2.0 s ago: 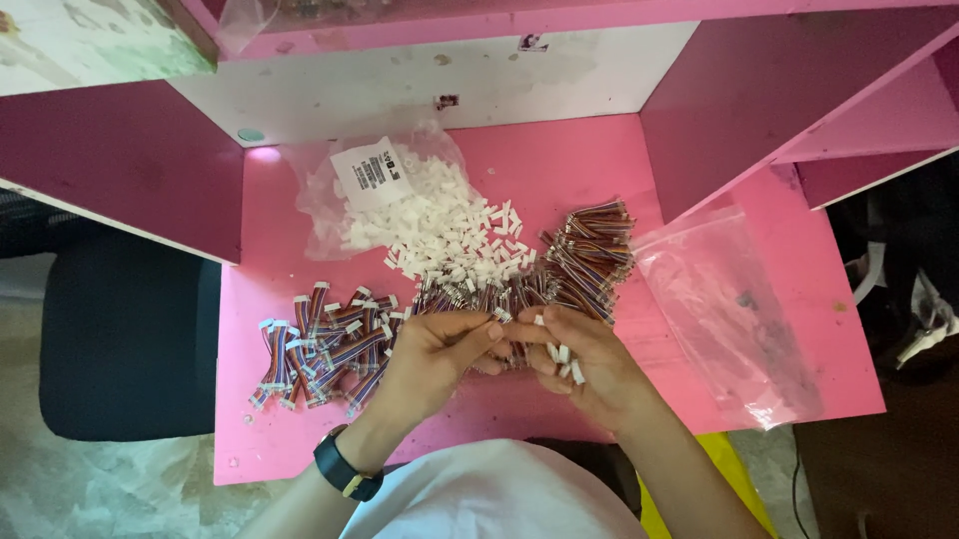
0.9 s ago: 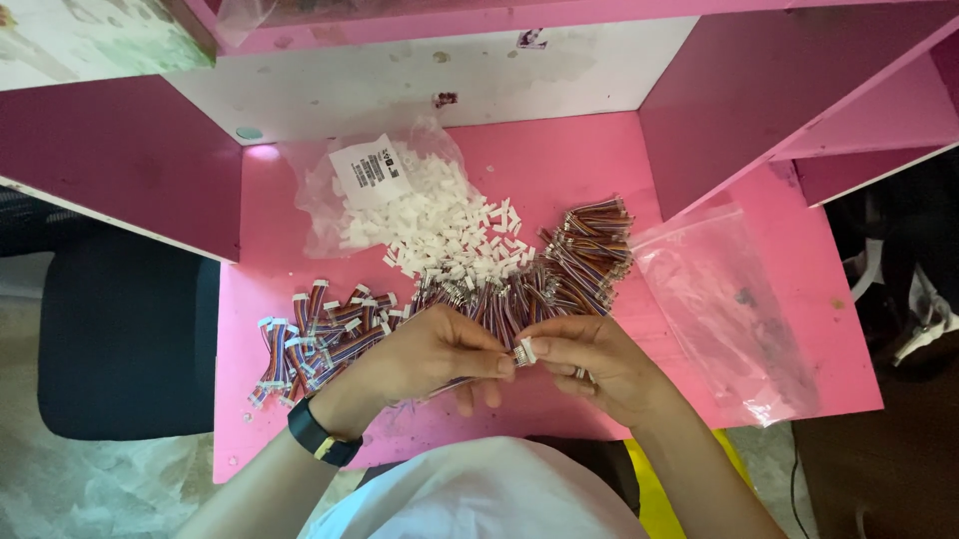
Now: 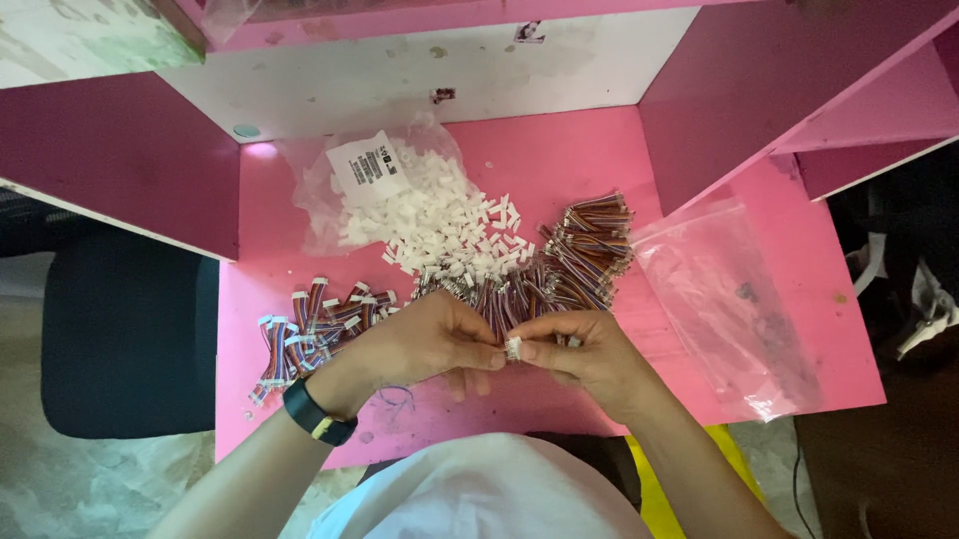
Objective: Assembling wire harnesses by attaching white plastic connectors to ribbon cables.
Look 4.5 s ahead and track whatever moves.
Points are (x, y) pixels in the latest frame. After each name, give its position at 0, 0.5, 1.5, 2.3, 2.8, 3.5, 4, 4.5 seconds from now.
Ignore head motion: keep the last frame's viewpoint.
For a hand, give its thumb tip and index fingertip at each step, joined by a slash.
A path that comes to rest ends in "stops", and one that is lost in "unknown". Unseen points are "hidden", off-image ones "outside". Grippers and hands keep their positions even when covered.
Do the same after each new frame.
multicolored ribbon cable: (494, 355) (497, 348) (497, 338) (497, 328) (500, 320) (495, 326) (494, 337) (481, 338)
white plastic connector: (514, 347) (511, 343) (512, 334) (513, 325) (512, 317) (509, 324) (508, 333) (497, 340)
left hand: (497, 362)/(496, 369) (491, 350)/(496, 368) (486, 342)/(496, 339) (484, 319)/(493, 317) (486, 305)/(486, 310) (484, 337)/(486, 346) (477, 343)/(475, 365) (475, 351)/(476, 357)
right hand: (523, 353)/(515, 334) (510, 351)/(509, 339) (517, 337)/(510, 324) (519, 327)/(512, 315) (515, 324)/(512, 314) (513, 335)/(509, 322) (510, 340)/(504, 328) (501, 351)/(494, 337)

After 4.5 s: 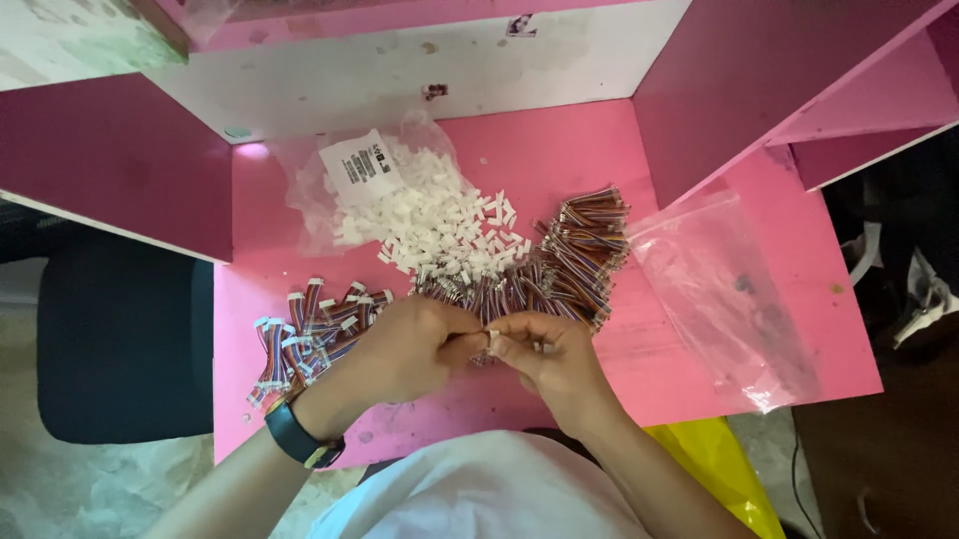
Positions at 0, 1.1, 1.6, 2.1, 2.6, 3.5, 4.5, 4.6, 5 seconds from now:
multicolored ribbon cable: (477, 338) (492, 321) (492, 321) (466, 328) hidden hidden hidden hidden hidden
white plastic connector: (493, 340) (504, 319) (504, 320) (479, 328) hidden hidden hidden hidden hidden
multicolored ribbon cable: hidden hidden hidden hidden (592, 311) (511, 300) (495, 370) (490, 360) (462, 358)
left hand: (471, 352)/(472, 357) (487, 337)/(491, 316) (486, 334)/(489, 312) (450, 340)/(456, 327) (400, 298)/(393, 286) (513, 327)/(522, 327) (515, 333)/(517, 353) (509, 328)/(518, 341) (476, 337)/(491, 334)
right hand: (497, 351)/(490, 337) (519, 326)/(510, 311) (519, 325)/(512, 308) (508, 334)/(502, 328) (593, 316)/(609, 307) (523, 330)/(521, 331) (511, 310)/(503, 309) (521, 302)/(513, 305) (522, 331)/(505, 302)

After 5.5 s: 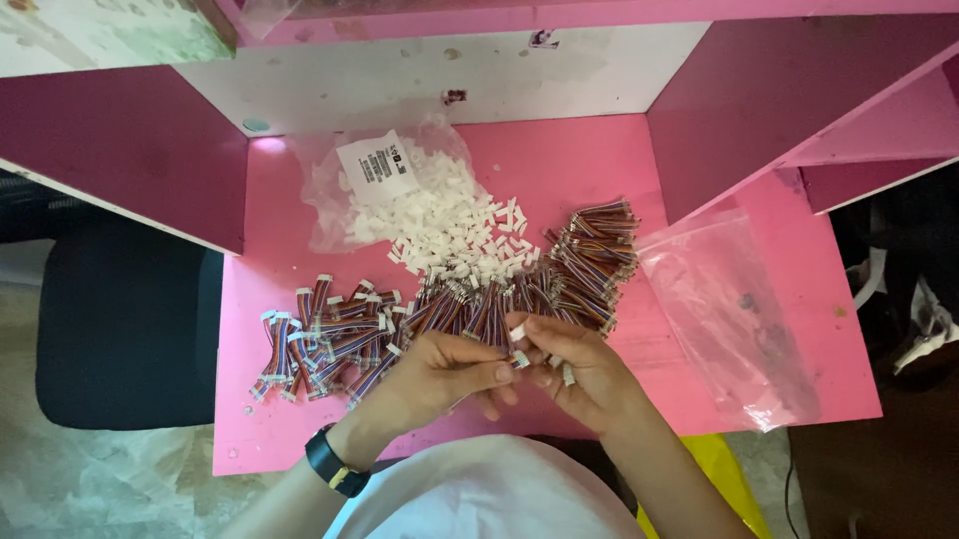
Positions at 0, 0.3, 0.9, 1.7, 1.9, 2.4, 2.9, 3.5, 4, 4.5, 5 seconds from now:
multicolored ribbon cable: (482, 374) (487, 373) (509, 358) (461, 379) (472, 376) (509, 362) (482, 367) (478, 375) (477, 378) (498, 366) (494, 363)
white plastic connector: (518, 332) (521, 335) (522, 350) (531, 357) (528, 356) (526, 354) (531, 352) (529, 352) (528, 357) (521, 353) (517, 363)
left hand: (499, 372)/(514, 375) (497, 372)/(517, 365) (494, 368)/(514, 362) (501, 366)/(509, 380) (501, 365)/(508, 379) (502, 363)/(506, 376) (499, 353)/(509, 370) (495, 355)/(501, 374) (496, 355)/(499, 372) (493, 360)/(492, 386) (484, 376)/(480, 389)
right hand: (535, 328)/(511, 320) (535, 327)/(514, 323) (530, 351)/(516, 346) (541, 364)/(525, 347) (541, 358)/(523, 342) (530, 361)/(523, 344) (527, 359)/(517, 347) (531, 358)/(521, 343) (527, 363)/(517, 351) (515, 366)/(507, 353) (511, 378)/(502, 364)

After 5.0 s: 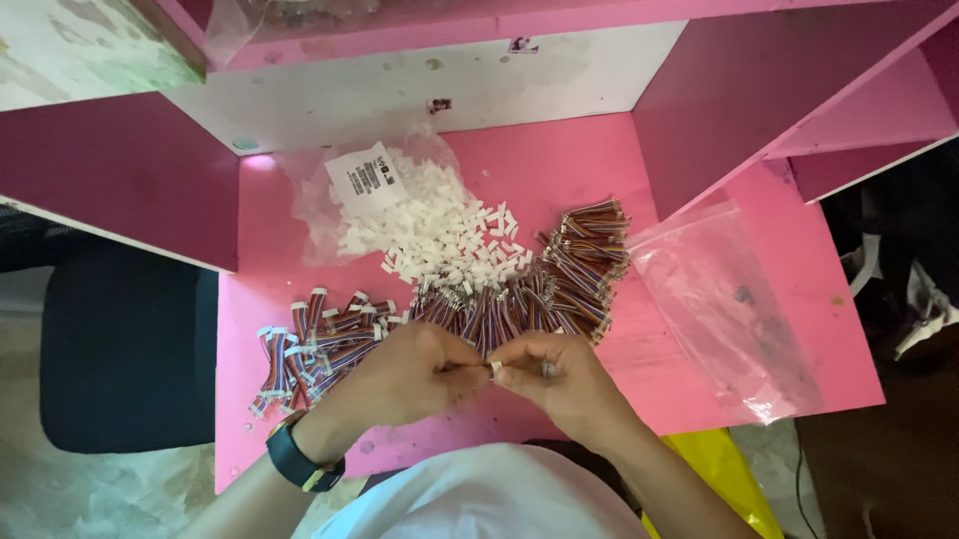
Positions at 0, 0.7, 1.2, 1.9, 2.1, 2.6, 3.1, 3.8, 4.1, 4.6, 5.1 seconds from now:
multicolored ribbon cable: (478, 368) (449, 366) (398, 344) (334, 317) stops
white plastic connector: (496, 368) (467, 364) (415, 332) (352, 294) stops
multicolored ribbon cable: hidden hidden (587, 314) (500, 326) (494, 339) (502, 380) (462, 352) (463, 392) (474, 380) (440, 394) (440, 395)
white plastic connector: hidden hidden hidden hidden hidden hidden (530, 332) (509, 355) stops
left hand: (473, 382)/(470, 395) (441, 360)/(448, 367) (385, 331)/(389, 311) (499, 317)/(519, 311) (492, 309)/(514, 305) (525, 350)/(526, 373) (473, 328)/(491, 331) (489, 374)/(505, 382) (492, 374)/(508, 382) (484, 377)/(492, 391) (487, 378)/(497, 386)
right hand: (502, 382)/(493, 368) (519, 358)/(514, 353) (601, 324)/(611, 325) (520, 368)/(514, 371) (535, 352)/(526, 356) (515, 315)/(515, 328) (545, 331)/(526, 311) (523, 371)/(489, 341) (523, 372)/(497, 351) (534, 367)/(505, 347) (529, 361)/(508, 340)

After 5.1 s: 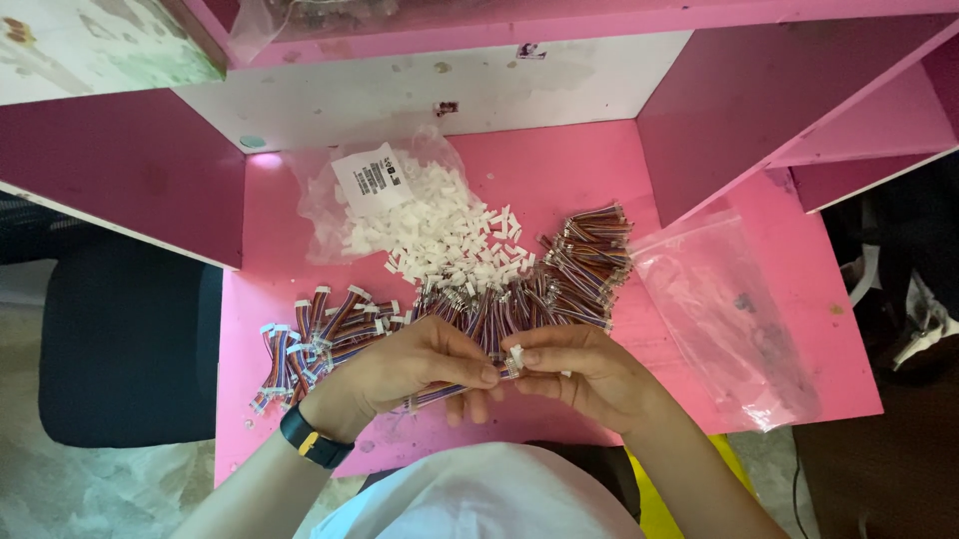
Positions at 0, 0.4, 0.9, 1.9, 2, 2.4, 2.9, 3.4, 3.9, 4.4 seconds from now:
multicolored ribbon cable: (445, 392) (445, 389) (449, 384) (490, 362) (489, 358) (491, 358) (488, 346) (489, 352) (499, 334) (486, 347)
white plastic connector: (515, 356) (516, 359) (512, 356) (508, 351) (508, 350) (506, 354) (505, 345) (506, 354) (514, 336) (498, 350)
left hand: (492, 377)/(501, 385) (491, 372)/(499, 383) (493, 373)/(496, 384) (491, 362)/(496, 382) (483, 362)/(498, 380) (482, 365)/(480, 386) (488, 367)/(488, 381) (484, 367)/(479, 378) (489, 349)/(487, 343) (467, 353)/(474, 350)
right hand: (533, 361)/(512, 340) (532, 361)/(512, 343) (529, 363)/(514, 345) (518, 361)/(507, 344) (522, 359)/(509, 341) (518, 362)/(503, 341) (511, 360)/(500, 342) (508, 364)/(498, 348) (526, 345)/(514, 329) (515, 350)/(502, 338)

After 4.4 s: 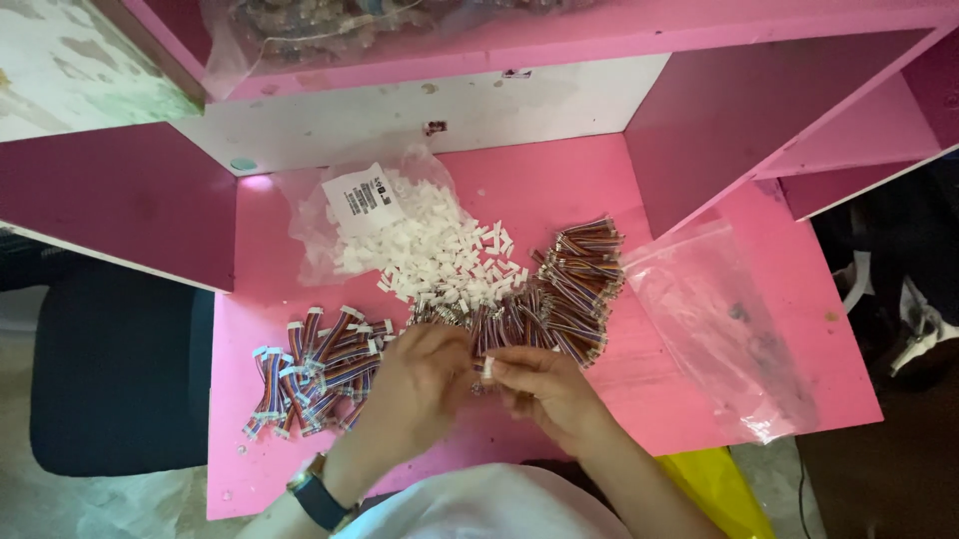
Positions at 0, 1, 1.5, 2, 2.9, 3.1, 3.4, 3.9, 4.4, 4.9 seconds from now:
multicolored ribbon cable: (477, 365) (333, 305) stops
white plastic connector: (489, 368) (357, 286) stops
multicolored ribbon cable: hidden (594, 326) (546, 342) (485, 339) (488, 366) (480, 355) (479, 337) (499, 395) (467, 378) (469, 416)
white plastic connector: hidden hidden hidden hidden hidden hidden hidden hidden (535, 356) (511, 378)
left hand: (458, 372)/(464, 368) (468, 362)/(473, 358) (515, 373)/(523, 369) (484, 335)/(503, 330) (482, 343)/(510, 337) (478, 333)/(500, 322) (493, 359)/(506, 363) (505, 379)/(523, 384) (483, 349)/(501, 353) (489, 409)/(505, 415)
right hand: (507, 365)/(494, 353) (608, 344)/(610, 332) (574, 354)/(565, 355) (506, 382)/(500, 385) (540, 343)/(530, 358) (521, 377)/(516, 392) (503, 385)/(502, 393) (536, 334)/(506, 344) (535, 344)/(508, 317) (523, 384)/(498, 370)

